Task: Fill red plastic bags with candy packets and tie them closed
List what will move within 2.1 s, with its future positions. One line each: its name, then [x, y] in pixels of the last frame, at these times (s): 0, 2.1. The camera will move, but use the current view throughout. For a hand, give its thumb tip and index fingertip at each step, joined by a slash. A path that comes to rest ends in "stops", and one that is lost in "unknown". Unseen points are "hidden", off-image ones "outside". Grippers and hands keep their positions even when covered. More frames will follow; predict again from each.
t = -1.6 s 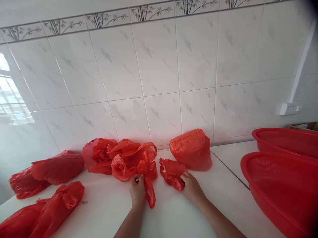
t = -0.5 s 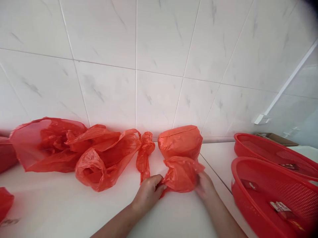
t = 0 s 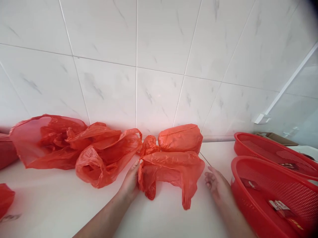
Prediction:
red plastic bag: [171, 172] [175, 212]
left hand: [146, 161]/[149, 163] [162, 216]/[166, 202]
right hand: [210, 169]/[208, 170] outside/[177, 206]

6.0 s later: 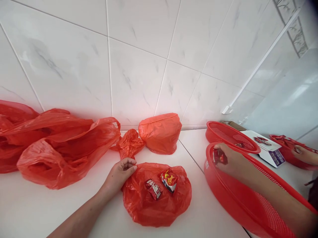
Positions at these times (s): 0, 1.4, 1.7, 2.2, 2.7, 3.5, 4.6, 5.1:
red plastic bag: [157, 197] [156, 197] [157, 197] [159, 196] [161, 184] [167, 182] [137, 203] [144, 199]
small red candy packet: [219, 157] [150, 180] [150, 180] [150, 180] hidden hidden hidden hidden
left hand: [139, 166]/[136, 165] [139, 166]/[136, 165] [138, 167]/[135, 166] [139, 178]/[139, 163] [130, 164]/[134, 154] [131, 178]/[130, 186] [138, 178]/[138, 171] [130, 170]/[124, 171]
right hand: [217, 162]/[214, 159] [224, 171]/[225, 174] [198, 176]/[187, 172] [181, 174]/[179, 165] [180, 148]/[184, 152] [199, 152]/[200, 134] [124, 173]/[132, 171] [150, 156]/[132, 166]

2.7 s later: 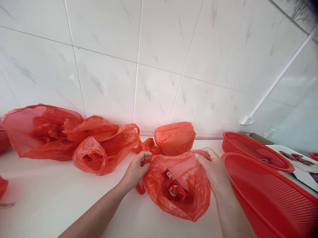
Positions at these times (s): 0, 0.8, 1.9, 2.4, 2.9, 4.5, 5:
red plastic bag: [177, 185] [184, 180] [162, 191] [166, 190] [166, 188] hidden outside
red plastic bag: [148, 147] [148, 147] [148, 147] [148, 147] [148, 147] [148, 147] [146, 155]
left hand: [150, 164]/[152, 156] [153, 174]/[153, 179] [162, 170]/[162, 165] [153, 166]/[149, 166] [156, 173]/[161, 162] unknown
right hand: [195, 153]/[199, 157] [214, 156]/[215, 141] [149, 167]/[155, 167] [171, 154]/[156, 162] [172, 166]/[168, 158] [141, 181]/[141, 165] [147, 183]/[144, 169]

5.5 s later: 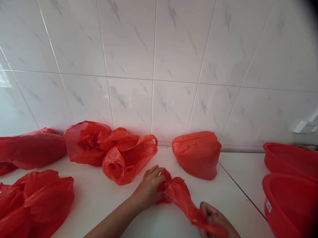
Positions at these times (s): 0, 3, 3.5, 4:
red plastic bag: [179, 193] [192, 225] [188, 213] [196, 216]
right hand: [202, 215]/[206, 219] [213, 225]/[198, 216] [204, 204]/[199, 200] [207, 201]/[202, 204]

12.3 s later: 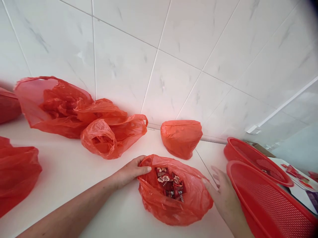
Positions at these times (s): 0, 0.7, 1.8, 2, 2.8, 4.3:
red plastic bag: [174, 190] [173, 159] [175, 180] [172, 174] [169, 171] hidden
left hand: [153, 169]/[156, 163] [148, 129]/[145, 112] [169, 163]/[180, 161] [162, 150]/[163, 155] [163, 154]/[163, 158] unknown
right hand: [206, 179]/[212, 168] [218, 139]/[215, 139] [178, 143]/[170, 151] [186, 142]/[165, 142] [174, 151]/[168, 152] [170, 154]/[167, 154]

